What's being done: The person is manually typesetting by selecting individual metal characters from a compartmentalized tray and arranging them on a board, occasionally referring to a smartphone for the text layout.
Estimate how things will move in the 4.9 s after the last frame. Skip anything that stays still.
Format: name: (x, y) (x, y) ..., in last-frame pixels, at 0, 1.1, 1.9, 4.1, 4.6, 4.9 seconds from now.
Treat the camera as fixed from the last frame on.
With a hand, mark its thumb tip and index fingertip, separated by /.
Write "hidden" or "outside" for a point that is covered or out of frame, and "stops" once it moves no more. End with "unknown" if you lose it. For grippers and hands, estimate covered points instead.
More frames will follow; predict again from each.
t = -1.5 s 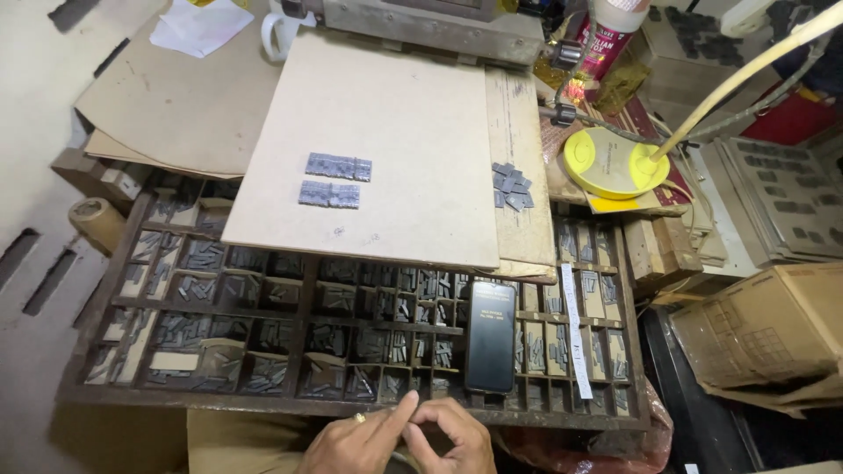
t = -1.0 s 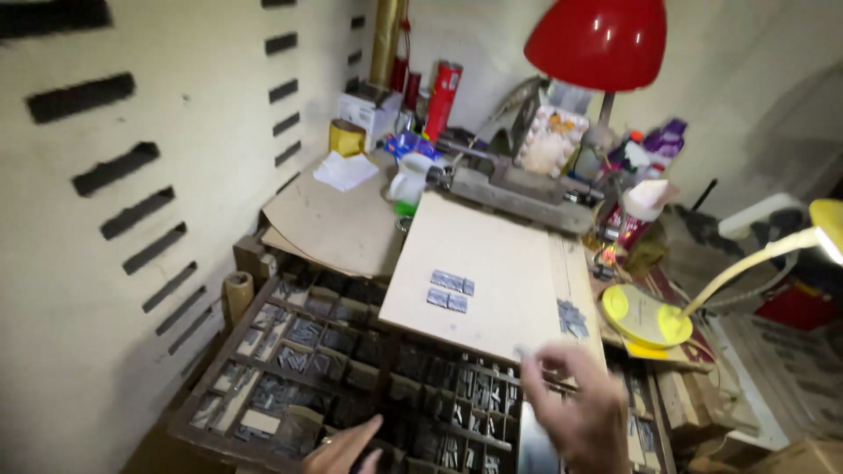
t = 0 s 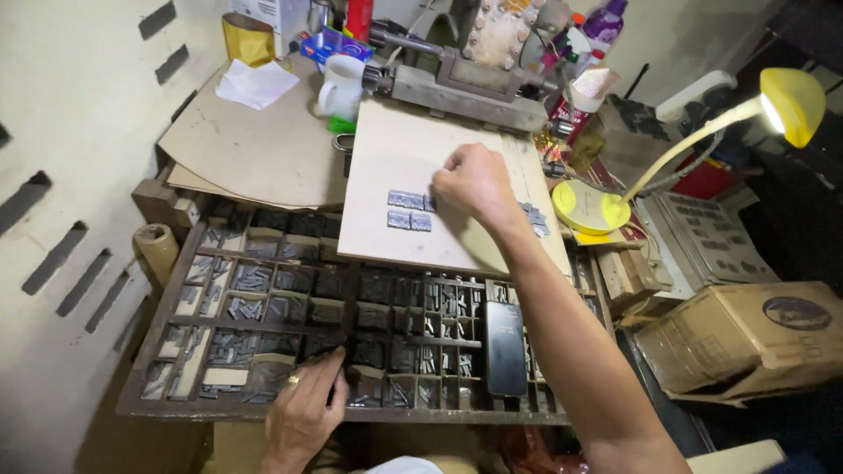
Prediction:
left hand: (339, 375)/(340, 351) (339, 373)/(347, 355) (357, 369)/(344, 394) unknown
right hand: (444, 182)/(440, 189) (495, 186)/(497, 207) (565, 370)/(562, 369) (287, 316)/(298, 325) (455, 356)/(444, 359) (553, 238)/(535, 220)

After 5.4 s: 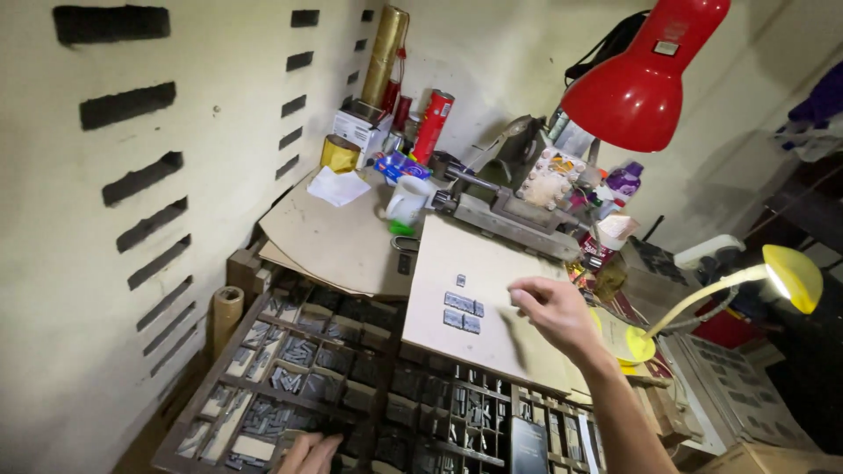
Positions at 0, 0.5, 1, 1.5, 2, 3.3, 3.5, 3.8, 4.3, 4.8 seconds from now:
thin flat metal spacer: (511, 292) (455, 277) (447, 275) hidden hidden hidden hidden hidden hidden hidden
short row of metal type pieces: hidden hidden hidden hidden hidden hidden hidden outside outside (454, 473)
left hand: (340, 459)/(346, 444) (338, 457)/(343, 438) (333, 448)/(342, 433) (316, 453)/(334, 435) (327, 440)/(331, 430) (374, 456)/(379, 441) outside/(489, 473) outside/(507, 468) outside outside/(457, 470)
right hand: (512, 294)/(505, 294) (457, 271)/(457, 280) (447, 270)/(449, 277) (483, 261)/(487, 262) outside outside outside outside outside outside

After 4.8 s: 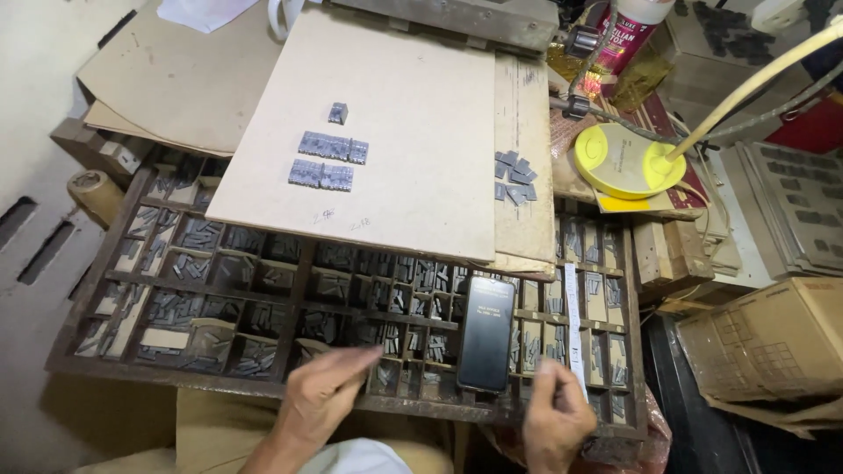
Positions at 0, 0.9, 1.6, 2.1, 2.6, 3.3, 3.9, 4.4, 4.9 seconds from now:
short row of metal type pieces: (377, 355) (370, 358) (301, 390) (267, 397) (248, 396) (247, 405) (254, 396) (252, 401) (266, 396)
left hand: (360, 375)/(377, 353) (374, 371)/(365, 340) (311, 402)/(287, 359) (279, 410)/(249, 372) (252, 405)/(247, 391) (250, 422)/(243, 405) (254, 410)/(251, 391) (255, 410)/(250, 394) (276, 409)/(254, 389)
right hand: (545, 368)/(532, 366) (561, 355)/(558, 354) unknown

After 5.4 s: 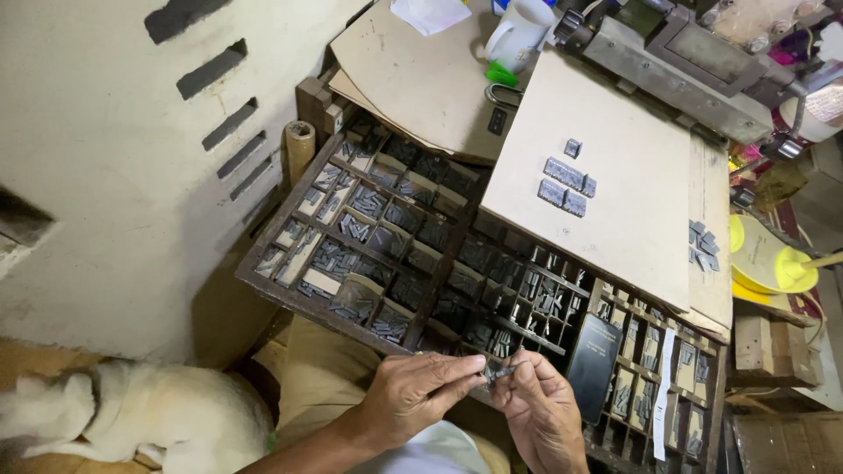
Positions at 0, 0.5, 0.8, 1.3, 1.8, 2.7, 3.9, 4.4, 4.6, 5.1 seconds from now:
short row of metal type pieces: (482, 373) (467, 352) (432, 335) (416, 324) (413, 328) (455, 376) (374, 376) (389, 385) stops
left hand: (480, 384)/(481, 360) (460, 363)/(462, 340) (428, 343)/(436, 323) (416, 335)/(414, 304) (415, 340)/(413, 320) (450, 385)/(454, 354) (372, 380)/(379, 367) (385, 392)/(395, 376) stops
right hand: (522, 365)/(510, 365) (478, 350)/(465, 349) (511, 282)/(501, 275) (519, 213)/(520, 203) (489, 230)/(486, 235) (458, 370)/(446, 365) (568, 325)/(562, 317) (549, 347)/(536, 318) (587, 340)/(578, 325) (559, 321)/(554, 346)

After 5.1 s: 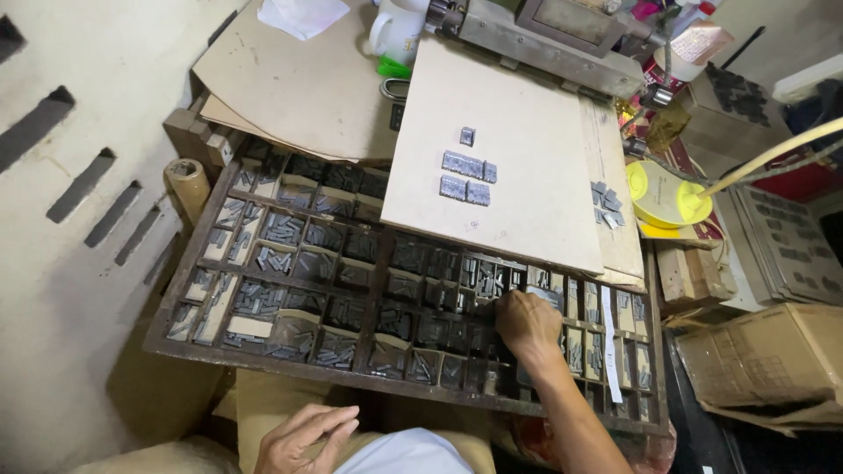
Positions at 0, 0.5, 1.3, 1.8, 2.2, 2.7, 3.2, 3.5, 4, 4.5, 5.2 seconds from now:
short row of metal type pieces: (356, 417) (353, 416) (371, 422) (459, 390) (476, 409) (474, 377) (498, 377) (501, 372) (502, 375) (452, 345) (456, 342)
single metal type piece: hidden hidden (494, 308) (479, 386) hidden hidden hidden hidden hidden hidden hidden
left hand: (355, 425)/(359, 406) (353, 420)/(357, 407) (369, 428)/(376, 411) (458, 401)/(460, 387) (488, 418)/(493, 394) (471, 386)/(479, 368) (494, 384)/(501, 373) (504, 379)/(504, 355) (505, 382)/(504, 353) (452, 350)/(452, 338) (453, 351)/(453, 338)
right hand: (511, 301)/(512, 326) (559, 309)/(557, 296) (505, 308)/(506, 320) (491, 378)/(489, 391) (473, 404)/(458, 408) (559, 361)/(555, 338) (556, 359)/(552, 339) (573, 360)/(568, 340) (586, 357)/(578, 342) (569, 362)/(565, 350) (538, 375)/(539, 352)

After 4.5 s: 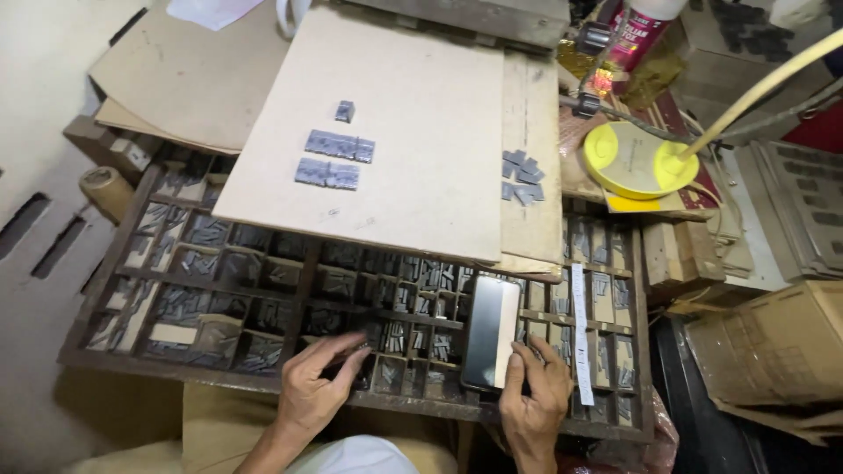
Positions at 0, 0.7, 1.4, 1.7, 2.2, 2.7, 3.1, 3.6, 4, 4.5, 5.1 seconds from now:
short row of metal type pieces: (364, 346) (370, 343) (368, 345) (369, 344) (370, 344) (366, 346) (365, 347) (366, 347) (367, 347) (367, 347) (389, 380)
left hand: (364, 352)/(364, 339) (367, 353)/(366, 338) (366, 354)/(367, 337) (366, 354)/(366, 337) (367, 353)/(366, 338) (365, 353)/(363, 339) (364, 355)/(363, 340) (364, 355)/(363, 339) (365, 355)/(364, 340) (366, 358)/(364, 339) (396, 386)/(394, 359)
right hand: (512, 361)/(512, 346) (471, 377)/(476, 351) (510, 367)/(508, 350) (480, 378)/(483, 352) (477, 382)/(484, 354) (500, 371)/(523, 318) (459, 361)/(474, 316) (506, 376)/(520, 346) (484, 383)/(490, 358) (494, 384)/(506, 350) (514, 377)/(524, 349)

